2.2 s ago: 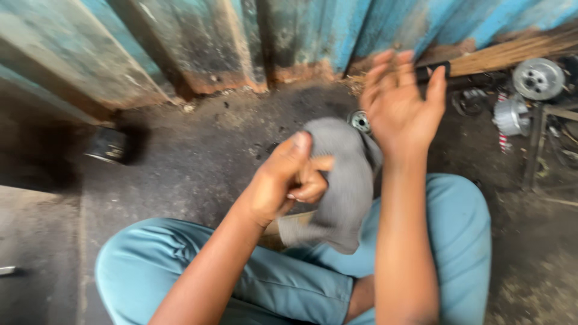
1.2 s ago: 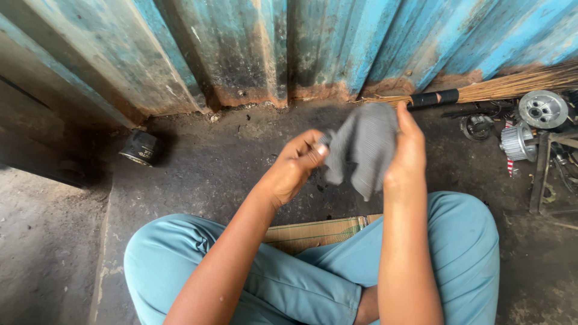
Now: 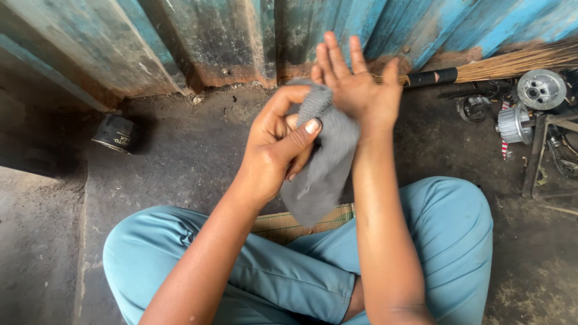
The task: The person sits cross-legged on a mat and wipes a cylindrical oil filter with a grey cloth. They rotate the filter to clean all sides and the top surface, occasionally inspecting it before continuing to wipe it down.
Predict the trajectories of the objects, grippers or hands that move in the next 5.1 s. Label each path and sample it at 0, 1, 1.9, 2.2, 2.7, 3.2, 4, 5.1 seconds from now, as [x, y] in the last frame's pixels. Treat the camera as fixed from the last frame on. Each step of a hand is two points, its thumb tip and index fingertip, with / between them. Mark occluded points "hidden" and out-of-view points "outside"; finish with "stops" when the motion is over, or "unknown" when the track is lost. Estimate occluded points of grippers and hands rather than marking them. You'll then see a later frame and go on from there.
grey cloth: [323, 155] [429, 130] [435, 118] [400, 106] [355, 142] [367, 175] [345, 168] [334, 157]
black cylindrical oil filter: [369, 129] [369, 129] [376, 123] [350, 112] [331, 135] [342, 156] [334, 141] [325, 127]
left hand: [315, 122]/[318, 106] [295, 139]/[291, 127] [370, 127]/[359, 122] [337, 118]/[331, 106] [324, 139]/[325, 131] [353, 177]/[333, 140] [344, 154]/[320, 132] [306, 111]/[311, 136]
right hand: [400, 55]/[352, 32] [456, 110]/[459, 103] [476, 100]/[467, 93] [432, 117]/[423, 102] [340, 161]/[352, 136] [362, 136]/[344, 135] [347, 126]/[333, 126] [341, 131]/[330, 115]

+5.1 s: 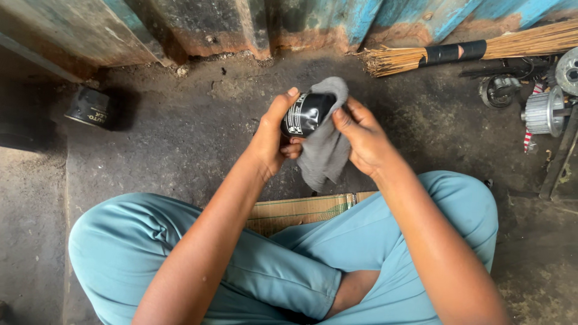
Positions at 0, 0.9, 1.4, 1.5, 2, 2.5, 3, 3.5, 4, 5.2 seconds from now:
grey cloth: [326, 143] [332, 142] [331, 145] [333, 146] [325, 153] [332, 147] [348, 168] [331, 152] [338, 117] [338, 135]
black cylindrical oil filter: [307, 115] [311, 121] [316, 125] [318, 125] [317, 128] [308, 126] [324, 130] [298, 117] [290, 109] [318, 118]
left hand: [291, 90]/[299, 120] [300, 101]/[309, 122] [300, 105]/[309, 128] [300, 105]/[309, 129] [319, 126]/[314, 134] [324, 130]/[307, 124] [342, 139]/[318, 118] [274, 101]/[295, 117] [309, 117]/[273, 102] [338, 132]/[306, 106]
right hand: [334, 113]/[325, 93] [339, 110]/[333, 97] [343, 116]/[337, 100] [346, 112]/[337, 98] [340, 127]/[335, 105] [343, 115]/[330, 109] [355, 104]/[334, 114] [357, 111]/[333, 110] [366, 118]/[358, 137] [346, 102]/[340, 112]

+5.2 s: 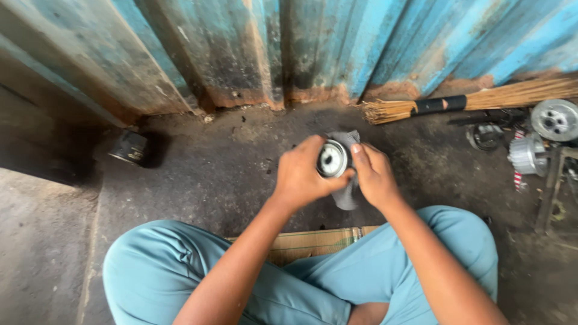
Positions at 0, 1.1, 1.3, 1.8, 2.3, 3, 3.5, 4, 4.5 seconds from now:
grey cloth: [348, 174] [340, 175] [345, 173] [330, 172] [339, 172] [326, 183] [356, 154] [356, 144] [365, 143]
black cylindrical oil filter: [331, 159] [320, 145] [326, 147] [316, 144] [325, 148] [313, 146] [339, 164] [346, 171] [341, 167]
left hand: [348, 170]/[321, 149] [294, 132]/[320, 154] [297, 133]/[330, 163] [312, 150]/[305, 143] [336, 161]/[307, 134] [331, 155]/[304, 131] [352, 187]/[335, 142] [349, 190]/[346, 147] [341, 173]/[343, 152]
right hand: [354, 147]/[349, 155] [368, 151]/[343, 148] [361, 153]/[341, 148] [347, 159]/[335, 157] [361, 155]/[356, 160] [354, 161]/[341, 160] [375, 152]/[352, 147] [380, 150]/[359, 142] [390, 147]/[371, 135]

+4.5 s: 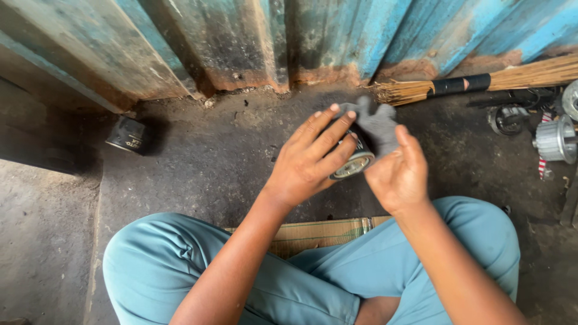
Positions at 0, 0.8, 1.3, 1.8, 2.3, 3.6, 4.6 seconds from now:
grey cloth: [375, 126] [336, 175] [358, 184] [348, 181] [360, 175] [379, 185] [379, 159]
black cylindrical oil filter: [349, 153] [318, 141] [340, 137] [325, 161] [314, 149] [351, 153] [345, 154]
left hand: [347, 160]/[352, 138] [317, 154]/[333, 124] [334, 154]/[354, 121] [315, 123]/[323, 148] [295, 119]/[307, 139] [367, 183]/[342, 131] [339, 134]/[332, 140]
right hand: [403, 131]/[381, 117] [342, 175]/[341, 172] [378, 152]/[358, 148] [353, 185]/[352, 178] [374, 157]/[368, 148] [391, 149]/[374, 138] [386, 144]/[384, 128]

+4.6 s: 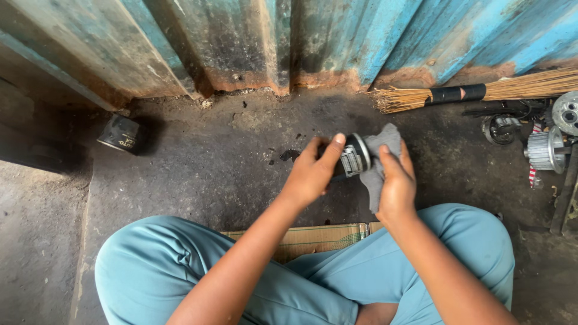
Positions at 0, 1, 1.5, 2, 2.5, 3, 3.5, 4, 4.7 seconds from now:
grey cloth: [379, 162] [367, 156] [366, 156] [363, 153] [368, 166] [383, 142] [420, 153] [450, 123] [378, 157]
black cylindrical oil filter: [347, 156] [344, 137] [345, 132] [340, 135] [357, 142] [333, 146] [325, 138] [324, 136] [339, 140]
left hand: [341, 136]/[333, 142] [351, 153]/[327, 107] [333, 138]/[324, 110] [328, 128]/[318, 111] [337, 171]/[368, 145] [325, 136]/[325, 122] [313, 124]/[318, 132] [311, 123]/[316, 132] [325, 131]/[325, 139]
right hand: [388, 148]/[386, 131] [379, 129]/[369, 122] [383, 128]/[376, 115] [379, 132]/[373, 114] [384, 134]/[374, 130] [409, 127]/[403, 121] [451, 120]/[451, 119] [485, 135]/[488, 140] [379, 155]/[378, 136]

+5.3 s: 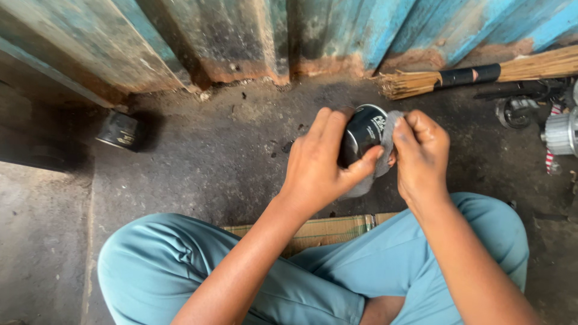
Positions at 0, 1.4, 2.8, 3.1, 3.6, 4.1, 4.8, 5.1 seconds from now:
grey cloth: [379, 155] [364, 155] [362, 164] [354, 175] [357, 169] stops
black cylindrical oil filter: [363, 134] [352, 125] [345, 136] [347, 139] [345, 135] [344, 137] [351, 136] [344, 135]
left hand: [372, 148]/[346, 116] [356, 151]/[338, 106] [357, 142]/[335, 129] [354, 146]/[335, 119] [354, 141]/[335, 117] [352, 134]/[336, 118] [357, 168]/[344, 113] [360, 159]/[340, 118]
right hand: [394, 121]/[395, 137] [381, 123]/[367, 115] [370, 127]/[366, 134] [369, 125]/[364, 135] [371, 124]/[365, 136] [369, 126]/[360, 132] [382, 125]/[365, 126] [372, 127]/[362, 133]

